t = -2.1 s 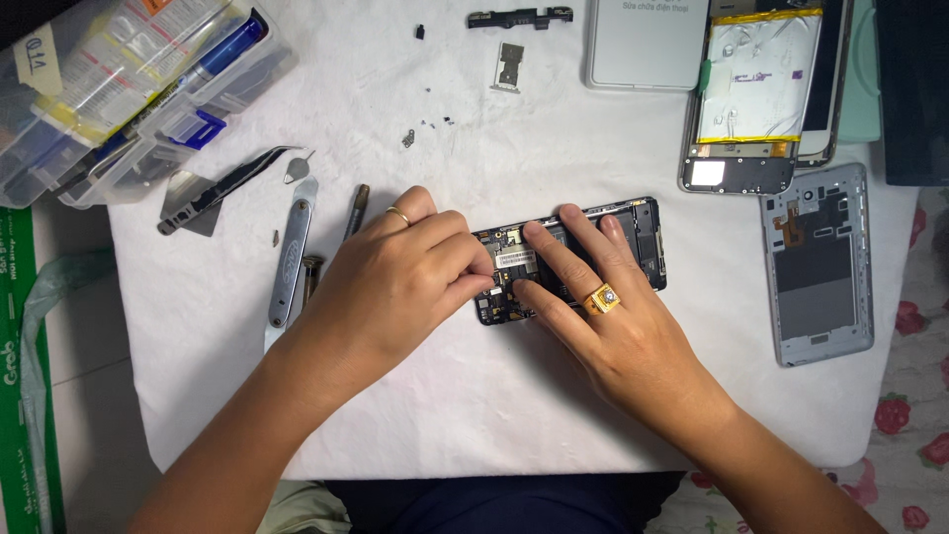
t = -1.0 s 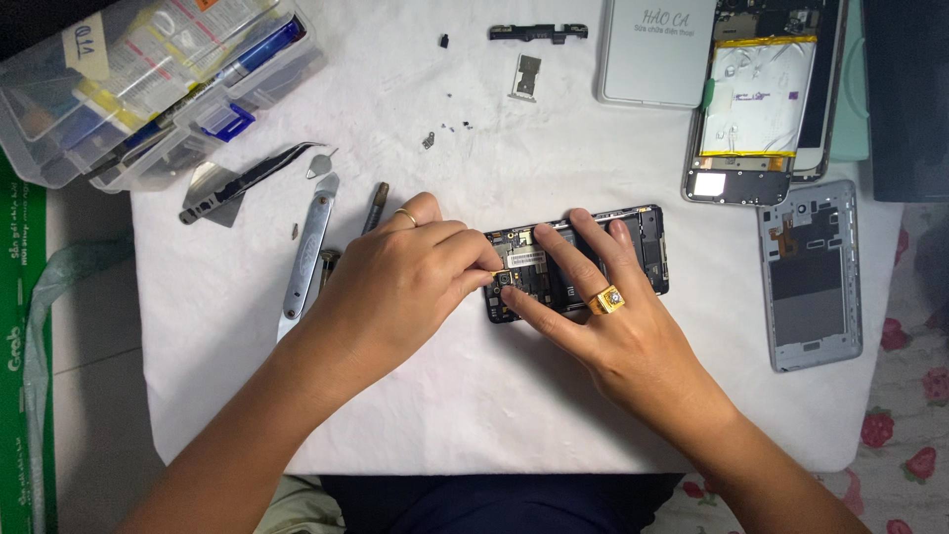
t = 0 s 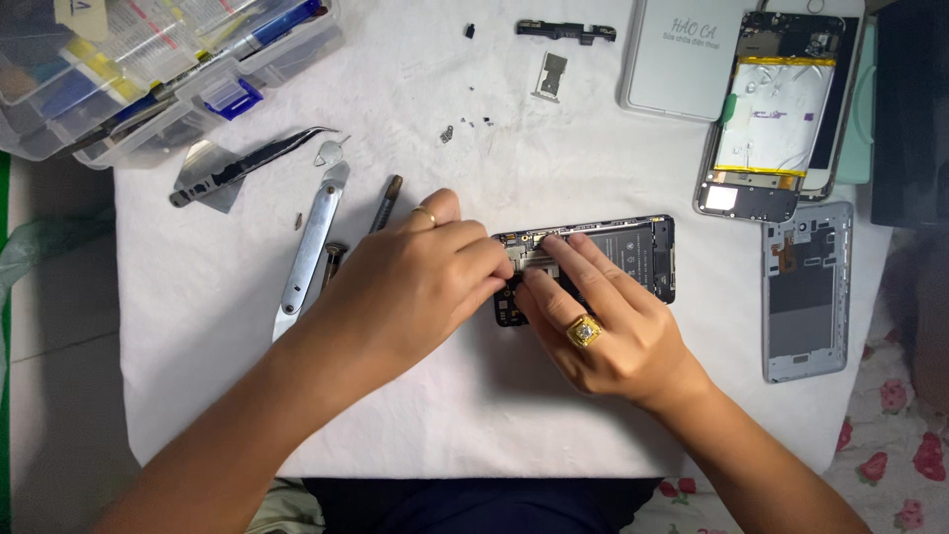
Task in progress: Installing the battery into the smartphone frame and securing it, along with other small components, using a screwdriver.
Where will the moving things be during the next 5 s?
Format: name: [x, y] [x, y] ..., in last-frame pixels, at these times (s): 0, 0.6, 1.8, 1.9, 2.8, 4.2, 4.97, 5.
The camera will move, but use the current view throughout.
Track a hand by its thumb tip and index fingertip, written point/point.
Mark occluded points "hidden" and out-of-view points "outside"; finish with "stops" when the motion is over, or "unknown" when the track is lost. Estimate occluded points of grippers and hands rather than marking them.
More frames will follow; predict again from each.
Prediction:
opened black smartphone frame with circuit board: [583, 270] [581, 273] [603, 273] [602, 274] [602, 272] [593, 272] stops
left hand: [501, 276]/[489, 276] [511, 326]/[498, 281] [527, 271]/[522, 270] [530, 267]/[522, 272] [520, 274]/[529, 277] [504, 268]/[517, 264] [526, 250]/[518, 263] [526, 249]/[518, 263]
right hand: [527, 293]/[535, 277] [529, 318]/[559, 237] [548, 310]/[580, 227] [550, 309]/[583, 229] [573, 292]/[560, 265] [557, 312]/[543, 259] [560, 311]/[555, 258] [560, 309]/[554, 258]

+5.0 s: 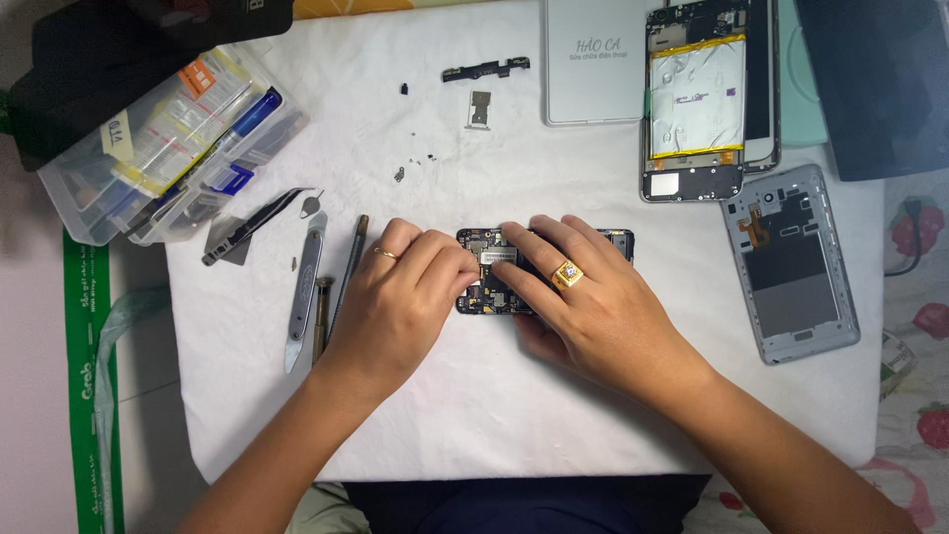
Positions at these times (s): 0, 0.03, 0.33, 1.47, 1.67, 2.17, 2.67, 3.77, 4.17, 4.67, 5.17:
right hand: [526, 311]/[501, 263] [525, 310]/[501, 263] [527, 308]/[500, 263] [521, 310]/[499, 263] [523, 309]/[501, 262] [523, 308]/[508, 264] [528, 306]/[490, 265] [527, 315]/[479, 264] [528, 316]/[478, 263] [532, 306]/[478, 264] [526, 307]/[484, 280]

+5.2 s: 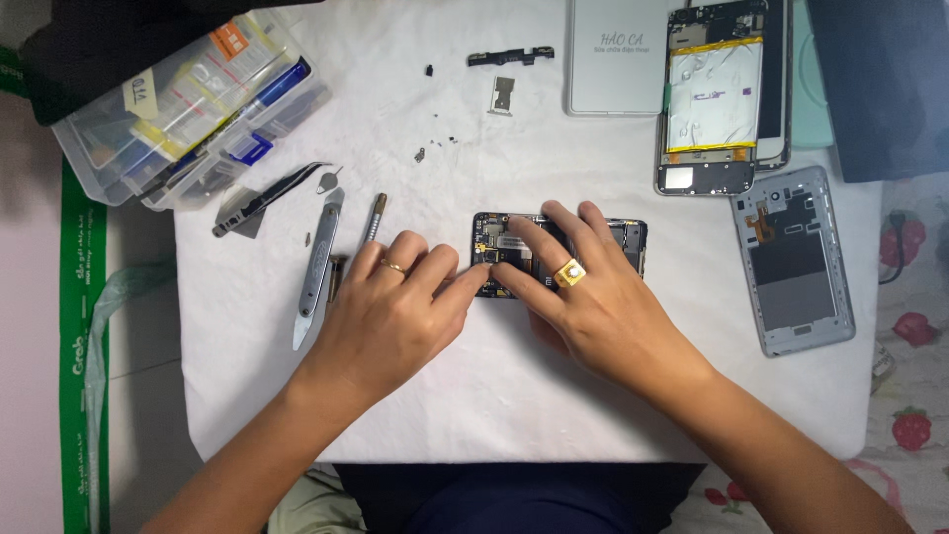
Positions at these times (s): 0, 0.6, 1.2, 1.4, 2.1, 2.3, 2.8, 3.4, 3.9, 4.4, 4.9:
small gray metal bracket: [420, 154] [420, 154] [420, 154] [420, 154] [420, 154] [420, 154] [420, 154] [416, 160] [450, 226] [485, 297] [501, 286]
left hand: [459, 277]/[481, 269] [450, 251]/[481, 250] [455, 257]/[476, 251] [461, 251]/[467, 256] [461, 267]/[461, 275] [448, 272]/[474, 268] [363, 174]/[383, 168] [399, 169]/[394, 172] [433, 284]/[431, 288] [478, 296]/[478, 295] [488, 292]/[481, 291]
right hand: [536, 295]/[499, 264] [541, 293]/[498, 265] [538, 294]/[496, 266] [541, 298]/[500, 267] [530, 286]/[496, 261] [537, 286]/[498, 264] [530, 309]/[489, 251] [523, 300]/[521, 221] [522, 296]/[522, 226] [521, 296]/[521, 232] [521, 297]/[522, 238]

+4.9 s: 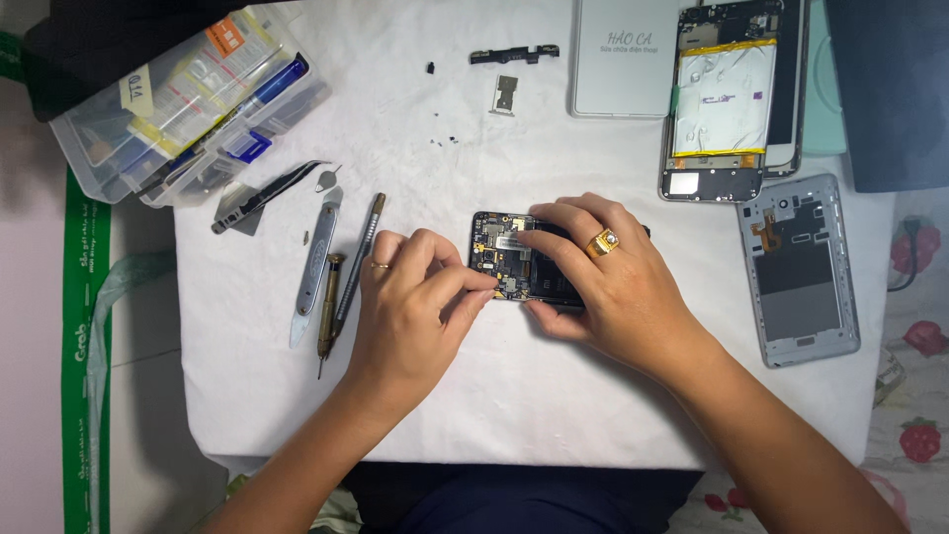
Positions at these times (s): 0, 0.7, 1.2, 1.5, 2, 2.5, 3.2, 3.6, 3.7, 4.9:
gold precision screwdriver: [329, 309] [329, 309] [329, 309] [319, 292] [327, 238] [375, 61] [391, 112] [475, 225] [475, 225] [448, 279]
left hand: [491, 290]/[484, 289] [475, 282]/[477, 282] [293, 268]/[303, 258] [337, 275]/[329, 274] [333, 260]/[312, 270] [401, 92]/outside [425, 139]/[356, 34] [497, 243]/[434, 155] [499, 243]/[436, 155] [465, 287]/[454, 267]
right hand: [524, 295]/[528, 236] [526, 295]/[518, 246] [532, 293]/[504, 279] [533, 293]/[508, 273] [534, 293]/[504, 266] [537, 297]/[503, 260] [515, 294]/[518, 247] [521, 284]/[535, 271] [523, 281]/[536, 274] [518, 301]/[502, 288]

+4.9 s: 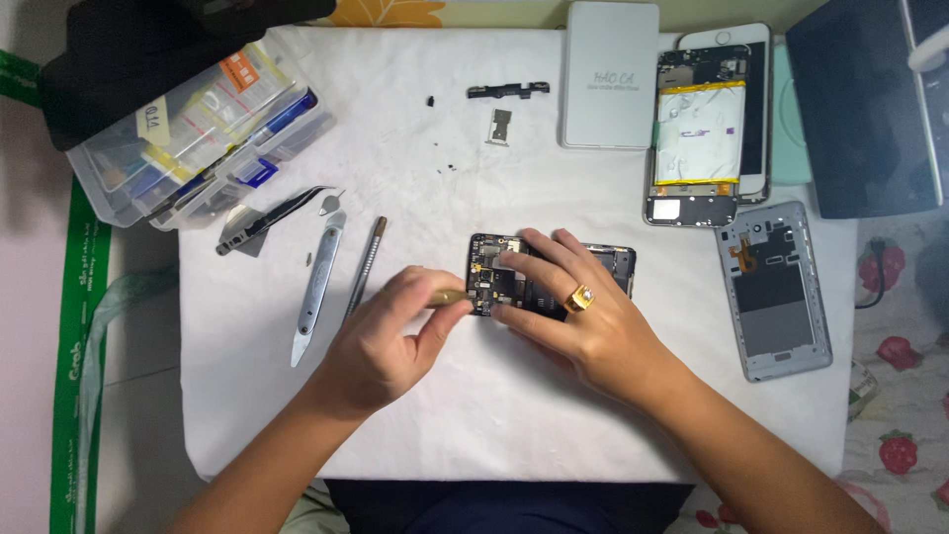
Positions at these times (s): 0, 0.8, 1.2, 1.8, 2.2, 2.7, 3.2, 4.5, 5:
gold precision screwdriver: [446, 297] hidden hidden hidden hidden hidden hidden [381, 177] [477, 265]
left hand: [462, 305]/[452, 286] [480, 306]/[462, 301] [474, 309]/[504, 320] [467, 297]/[508, 309] [481, 311]/[513, 325] [473, 306]/[503, 315] [473, 301]/[495, 305] [397, 185]/[347, 127] [480, 276]/[438, 225]
right hand: [512, 318]/[498, 305] [514, 313]/[487, 306] [514, 317]/[511, 313] [514, 313]/[499, 306] [515, 317]/[509, 308] [518, 318]/[505, 310] [517, 316]/[495, 306] [515, 306]/[514, 278] [520, 297]/[528, 285]

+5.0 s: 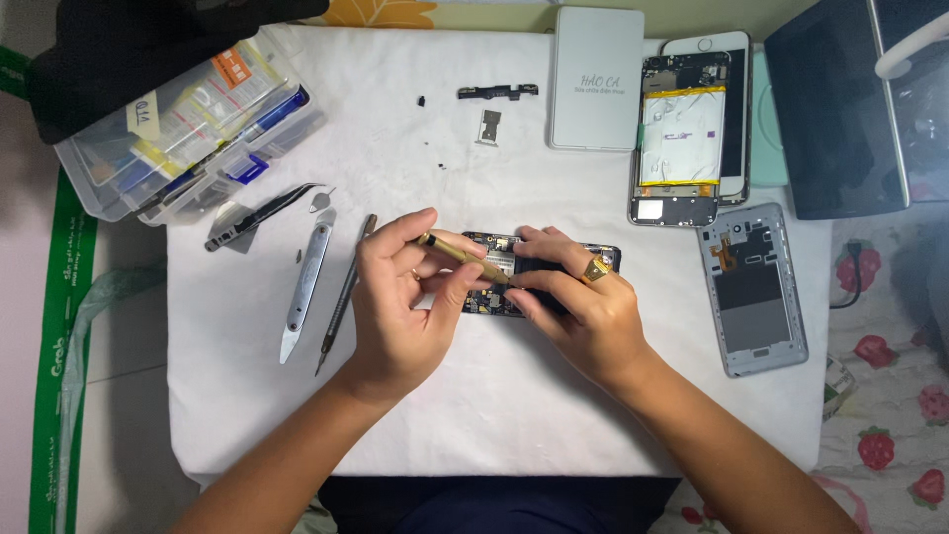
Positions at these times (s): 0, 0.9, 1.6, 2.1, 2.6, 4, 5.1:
gold precision screwdriver: [467, 260] [451, 297] hidden hidden hidden hidden hidden
left hand: [471, 271]/[429, 220] [468, 308]/[463, 285] [471, 326]/[472, 317] [472, 325]/[493, 333] [474, 318]/[486, 325] [466, 316]/[488, 325] [480, 316]/[497, 325]
right hand: [510, 293]/[517, 282] [495, 310]/[499, 274] [500, 311]/[487, 296] [501, 306]/[488, 295] stops

